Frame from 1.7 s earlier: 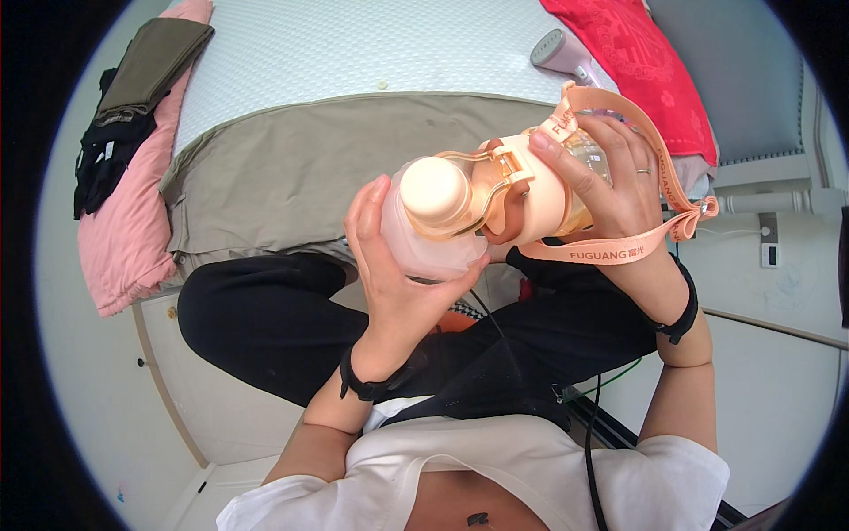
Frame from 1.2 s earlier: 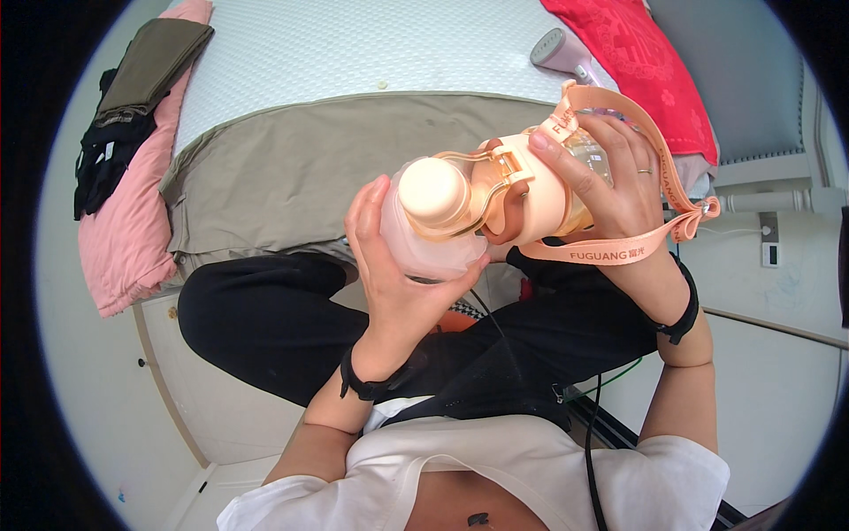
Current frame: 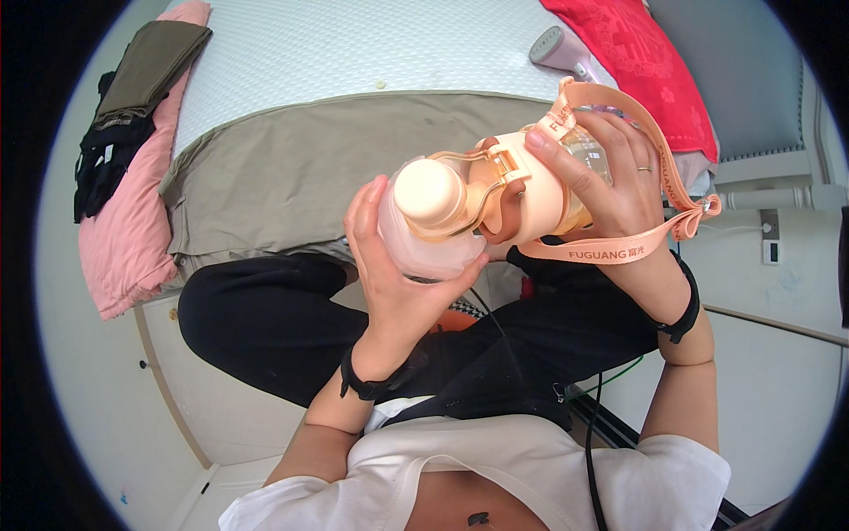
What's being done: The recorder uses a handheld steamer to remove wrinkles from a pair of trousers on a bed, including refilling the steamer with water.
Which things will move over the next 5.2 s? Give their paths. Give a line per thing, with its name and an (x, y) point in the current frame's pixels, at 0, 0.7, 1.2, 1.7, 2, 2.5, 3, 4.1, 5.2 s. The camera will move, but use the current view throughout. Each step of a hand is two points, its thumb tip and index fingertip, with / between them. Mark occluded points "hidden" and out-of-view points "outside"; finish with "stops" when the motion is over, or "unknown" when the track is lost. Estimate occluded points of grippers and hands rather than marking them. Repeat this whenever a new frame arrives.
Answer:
peach water bottle with strap: (550, 183) (540, 185) (527, 181) (548, 132) (535, 123) (531, 140) (518, 152) (487, 164) (551, 179)
translucent pink water tank: (422, 236) (416, 228) (415, 211) (427, 184) (421, 155) (415, 59) (434, 63) (445, 63) (445, 63)
left hand: (479, 261)/(382, 182) (474, 254)/(369, 178) (475, 247)/(366, 170) (462, 223)/(385, 150) (449, 189)/(385, 126) (439, 85)/(386, 46) (452, 87)/(410, 47) (471, 170)/(479, 105) (487, 149)/(500, 95)
right hand: (542, 233)/(533, 142) (531, 230)/(533, 130) (514, 228)/(535, 118) (524, 165)/(566, 78) (515, 145)/(554, 79) (519, 163)/(553, 104) (510, 185)/(532, 118) (477, 214)/(490, 120) (576, 222)/(538, 147)

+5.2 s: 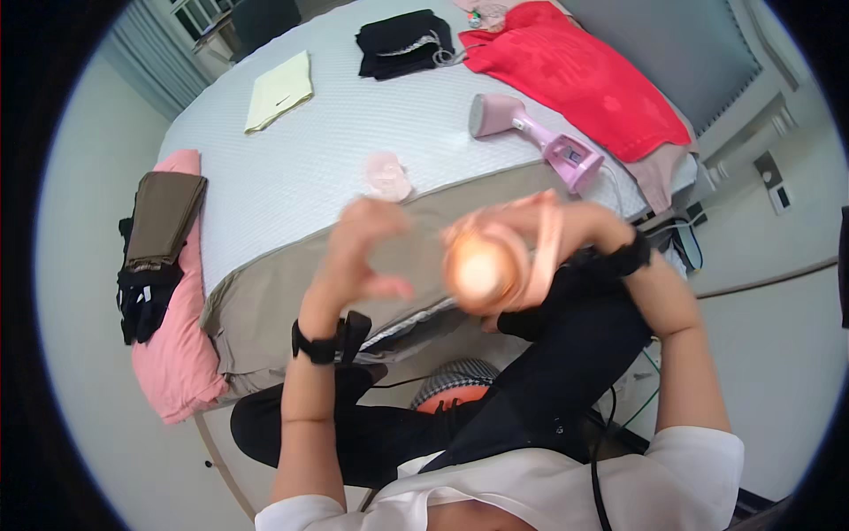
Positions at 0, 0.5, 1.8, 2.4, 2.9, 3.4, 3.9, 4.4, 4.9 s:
peach water bottle with strap: (488, 263) (636, 84) (634, 92) stops
small white tank plug: hidden (353, 219) (386, 164) (395, 169) (393, 175) (394, 178) (396, 177) (397, 176) hidden
left hand: (407, 270)/(394, 226) (358, 222)/(346, 215) (385, 167)/(380, 156) (407, 191)/(369, 150) (408, 191)/(371, 156) (408, 194)/(372, 160) (410, 193)/(374, 159) (408, 194)/(374, 161) (404, 190)/(370, 155)
right hand: (517, 296)/(459, 244) (630, 94)/(618, 54) (386, 161)/(392, 166) (395, 168)/(399, 166) (392, 174)/(400, 169) (390, 179)/(404, 172) (393, 178)/(406, 172) (391, 177)/(406, 169) (483, 108)/(489, 103)

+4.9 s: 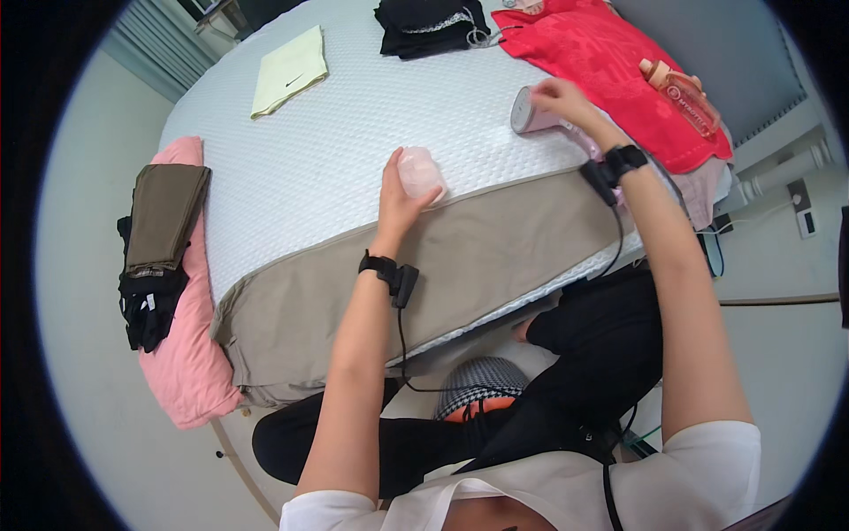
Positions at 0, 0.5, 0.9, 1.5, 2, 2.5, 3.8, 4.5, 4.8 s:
translucent pink water tank: (422, 175) (374, 184) (420, 227) (476, 266) (479, 276) (494, 300) (546, 248) (540, 238) (539, 243)
lilac handheld steamer: (577, 135) (582, 130) (582, 126) (608, 217) (562, 267) (546, 287) (526, 202) (508, 199) (491, 225)
left hand: (439, 189)/(399, 148) (402, 197)/(334, 158) (452, 249)/(386, 194) (517, 305)/(449, 217) (528, 310)/(464, 225) (543, 325)/(477, 227) (424, 343)/(408, 334) outside outside
right hand: (528, 100)/(533, 94) (571, 134)/(574, 120) (552, 112)/(561, 95) (562, 165)/(563, 147) (527, 224)/(524, 202) (515, 253)/(514, 213) (488, 190)/(499, 162) (478, 179)/(487, 144) (460, 224)/(458, 172)

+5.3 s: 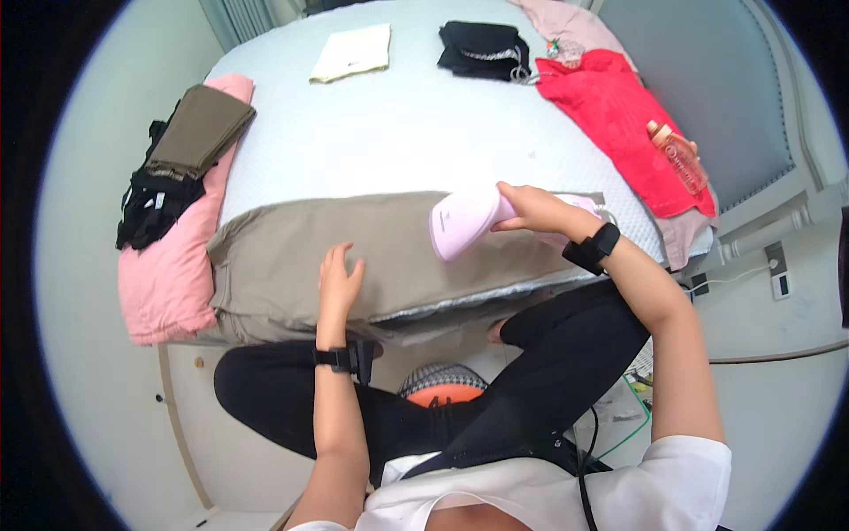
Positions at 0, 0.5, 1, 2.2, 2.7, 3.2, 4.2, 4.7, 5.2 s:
translucent pink water tank: (557, 238) (566, 219) (573, 219) hidden hidden hidden hidden hidden hidden
lilac handheld steamer: (519, 216) (576, 156) (545, 184) (528, 234) (542, 235) (507, 234) (484, 217) (485, 223) (494, 192)
left hand: (360, 264)/(351, 244) (351, 267)/(334, 248) (350, 260)/(332, 242) (350, 266)/(335, 246) (351, 267)/(336, 248) (388, 281)/(373, 256) (386, 283)/(386, 276) (315, 277)/(296, 265) (350, 259)/(334, 239)
right hand: (496, 232)/(494, 198) (564, 136)/(568, 134) (522, 191)/(526, 162) (506, 245)/(500, 232) (517, 237)/(512, 232) (481, 237)/(476, 230) (473, 231)/(458, 208) (489, 241)/(467, 210) (482, 207)/(457, 173)

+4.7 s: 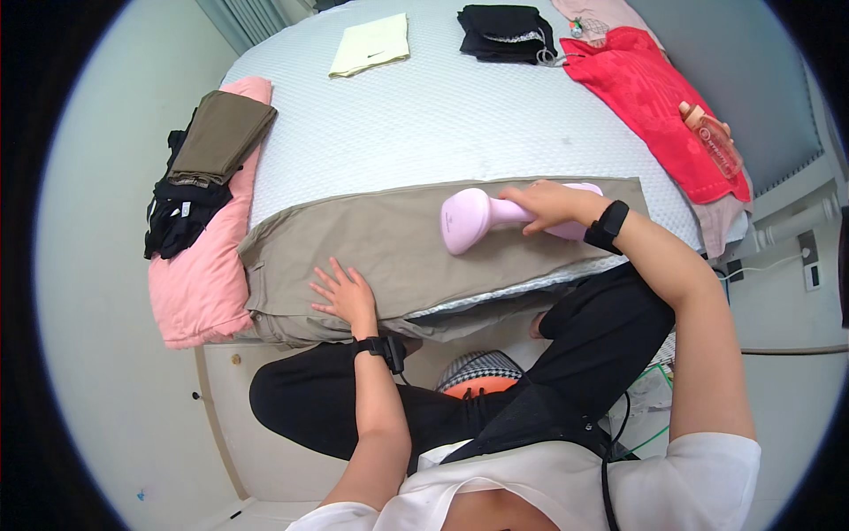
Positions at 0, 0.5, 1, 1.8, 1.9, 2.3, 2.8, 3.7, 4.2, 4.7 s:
lilac handheld steamer: (521, 212) (530, 181) (550, 179) (585, 183) (569, 188) (607, 191) (562, 212) (552, 216) (540, 219) (591, 228)
left hand: (350, 272)/(330, 261) (385, 252)/(368, 233) (414, 243)/(399, 220) unknown
right hand: (526, 231)/(503, 199) (519, 197)/(491, 162) (541, 197)/(509, 165) (575, 201)/(548, 168) (562, 204)/(540, 173) (605, 211)/(578, 180) (559, 230)/(527, 201) (549, 234)/(507, 206) (538, 239)/(497, 209) (590, 250)/(548, 221)

